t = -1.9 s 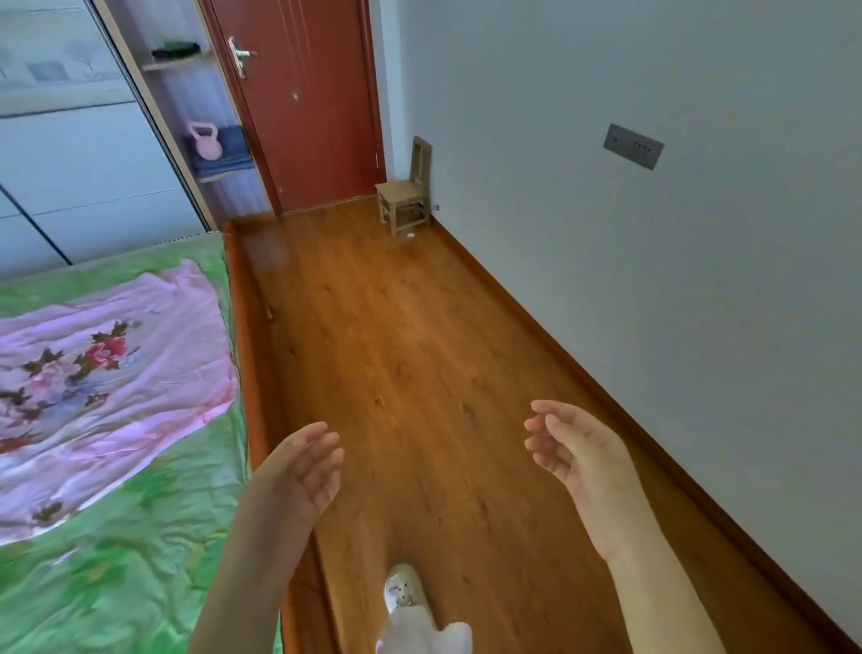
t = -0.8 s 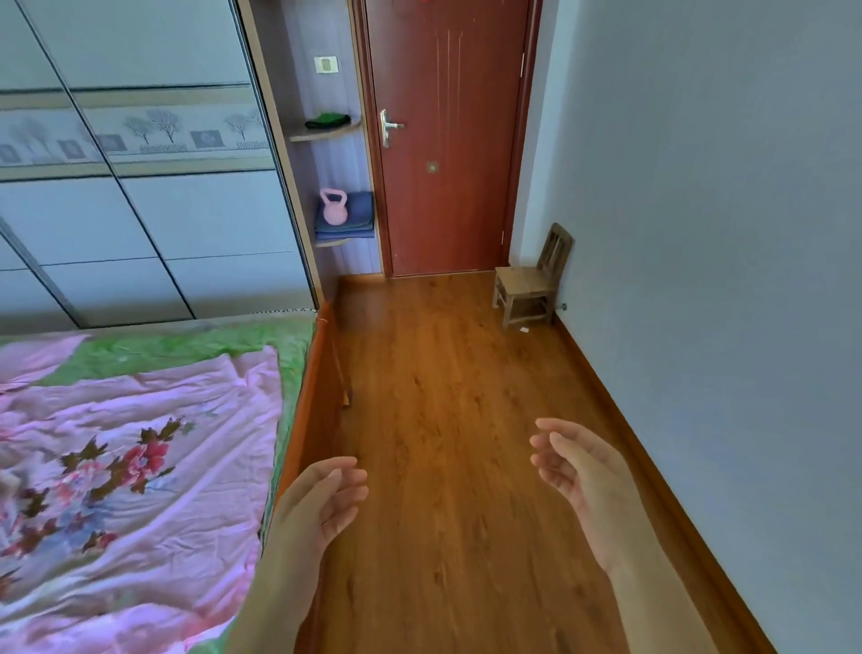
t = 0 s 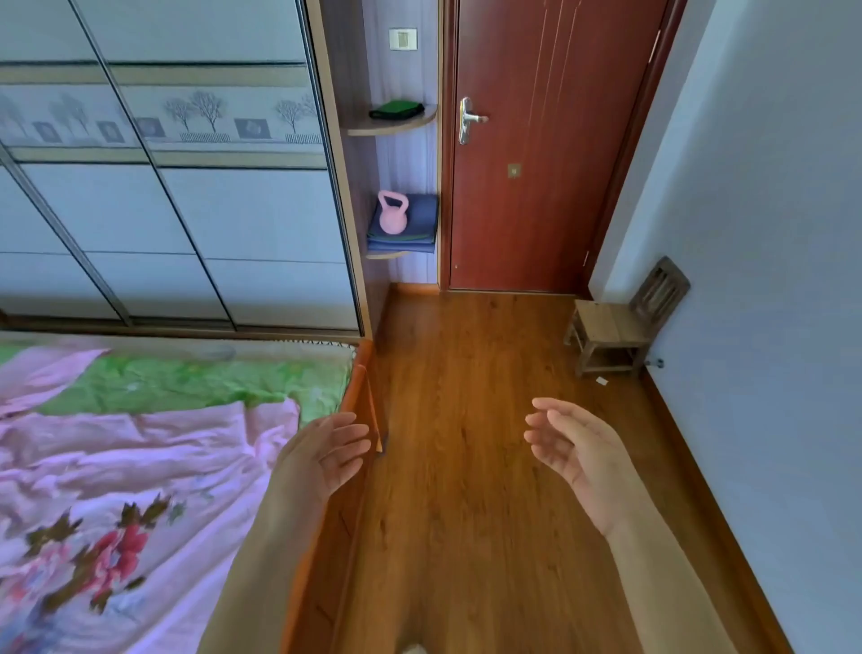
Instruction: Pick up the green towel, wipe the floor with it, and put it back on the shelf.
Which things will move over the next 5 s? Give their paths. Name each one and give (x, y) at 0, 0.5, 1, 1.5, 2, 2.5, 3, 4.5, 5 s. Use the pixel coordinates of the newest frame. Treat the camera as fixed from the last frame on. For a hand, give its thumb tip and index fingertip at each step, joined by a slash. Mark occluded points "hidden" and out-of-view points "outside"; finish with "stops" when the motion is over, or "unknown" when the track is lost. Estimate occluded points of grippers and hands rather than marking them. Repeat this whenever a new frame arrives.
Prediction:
green towel with black trim: (397, 109) (397, 109) (397, 109) (397, 109) (397, 109) (397, 109) (398, 104) (454, 132) (511, 162)
left hand: (332, 420)/(358, 418) (352, 241)/(366, 239) (388, 153)/(397, 150) (396, 131)/(404, 127) (384, 103)/(391, 99) (393, 104)/(396, 101) (411, 107)/(399, 104) (451, 118)/(453, 113) (516, 149)/(523, 142)
right hand: (550, 414)/(530, 406) (498, 233)/(485, 232) (488, 150)/(477, 148) (465, 125)/(458, 121) (441, 103)/(436, 99) (429, 101)/(425, 99) (407, 114)/(405, 105) (460, 125)/(461, 126) (519, 152)/(521, 151)

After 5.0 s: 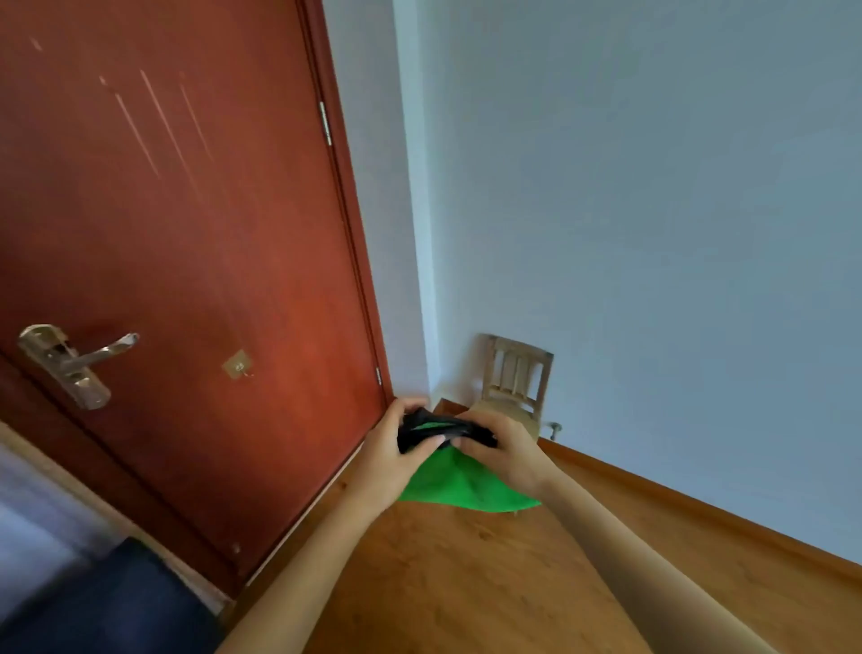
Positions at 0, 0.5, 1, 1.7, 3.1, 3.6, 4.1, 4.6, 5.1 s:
green towel with black trim: (455, 472) (796, 546) outside outside hidden hidden hidden hidden hidden
left hand: (440, 438)/(433, 409) (772, 479)/(772, 479) outside outside unknown
right hand: (452, 438)/(444, 427) (798, 534)/(784, 518) outside outside unknown

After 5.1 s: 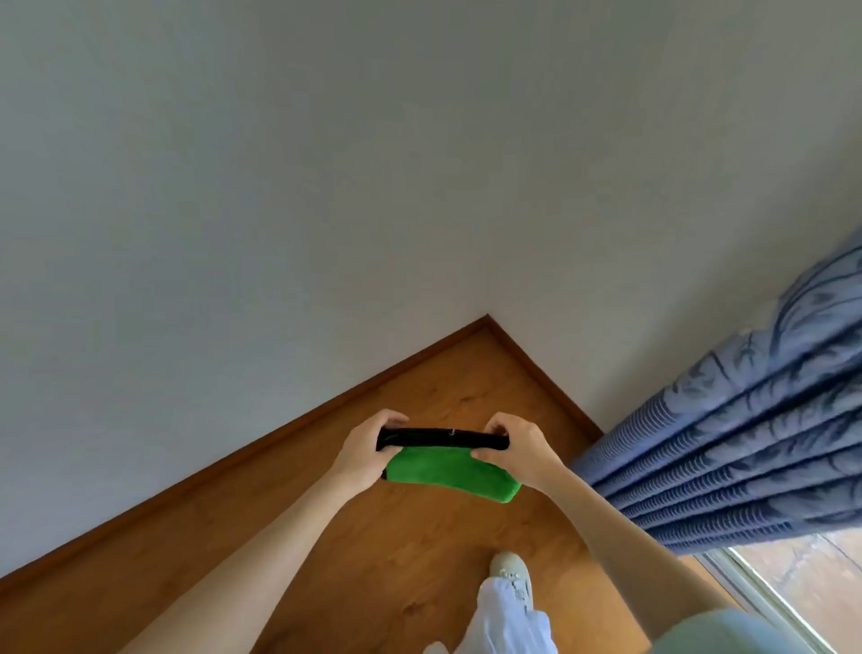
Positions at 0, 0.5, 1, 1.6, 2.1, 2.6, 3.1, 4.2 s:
green towel with black trim: (448, 463) (487, 387) (456, 411) (440, 428) (439, 445) (440, 444) (440, 444) (414, 441)
left hand: (397, 445)/(409, 423) (453, 394)/(451, 377) (433, 415)/(435, 407) (418, 458)/(424, 443) (423, 459)/(424, 445) (443, 463)/(442, 442) (455, 449)/(444, 432) (374, 443)/(377, 438)
right hand: (473, 451)/(484, 440) (506, 376)/(508, 368) (471, 401)/(471, 396) (461, 436)/(457, 426) (453, 457)/(448, 439) (465, 453)/(463, 433) (451, 436)/(450, 432) (443, 419)/(440, 412)

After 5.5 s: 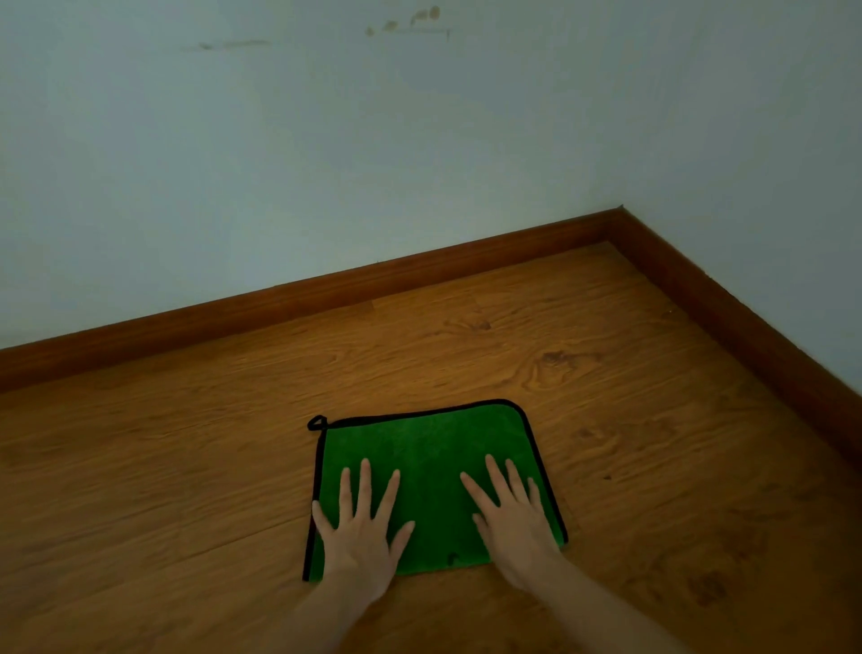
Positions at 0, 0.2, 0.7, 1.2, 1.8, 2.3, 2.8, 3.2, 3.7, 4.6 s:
green towel with black trim: (431, 490) (432, 489) (436, 451) (441, 371) (440, 343) (443, 386) (446, 461) (450, 511) (453, 539) (450, 461)
left hand: (417, 523)/(397, 465) (416, 509)/(392, 481) (424, 458)/(405, 448) (438, 382)/(422, 357) (441, 352)/(427, 321) (444, 397)/(424, 360) (436, 475)/(414, 468) (435, 538)/(413, 506) (437, 595)/(412, 536) (438, 490)/(424, 452)
right hand: (474, 542)/(469, 489) (474, 501)/(476, 470) (471, 463)/(468, 442) (462, 382)/(459, 360) (459, 353)/(453, 326) (466, 410)/(465, 373) (479, 501)/(478, 446) (480, 575)/(482, 502) (487, 593)/(497, 538) (463, 504)/(478, 459)

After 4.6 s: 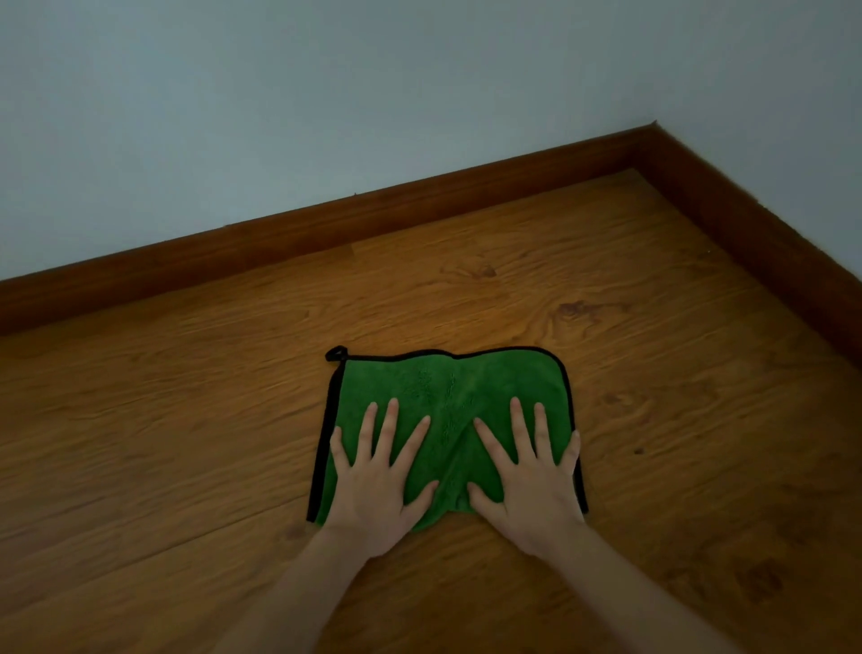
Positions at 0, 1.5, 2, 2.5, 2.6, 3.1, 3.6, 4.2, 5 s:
green towel with black trim: (450, 434) (449, 320) (501, 447) (611, 610) (609, 608) (616, 508) (621, 380) (603, 273) (599, 302)
left hand: (435, 471)/(418, 424) (437, 348)/(433, 310) (496, 491)/(491, 435) outside/(574, 569) outside/(581, 567) (619, 565)/(588, 507) (630, 424)/(615, 365) (607, 298)/(597, 257) (588, 330)/(576, 291)
right hand: (465, 485)/(482, 430) (478, 349)/(473, 309) (529, 485)/(532, 429) outside/(650, 581) outside/(651, 580) (640, 559)/(653, 513) (642, 423)/(643, 365) (621, 294)/(624, 260) (633, 336)/(632, 298)

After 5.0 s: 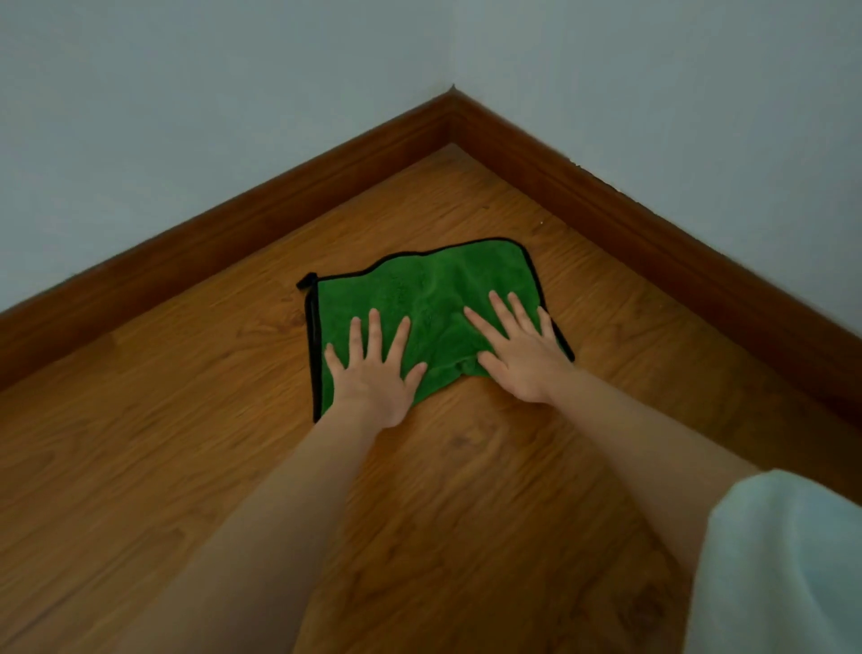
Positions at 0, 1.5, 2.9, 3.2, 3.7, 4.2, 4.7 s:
green towel with black trim: (431, 321) (468, 651) outside (36, 652) outside outside outside
left hand: (425, 358)/(405, 314) outside/(418, 639) outside outside/(10, 621) outside outside outside
right hand: (476, 349)/(467, 305) outside outside outside/(66, 613) outside outside outside

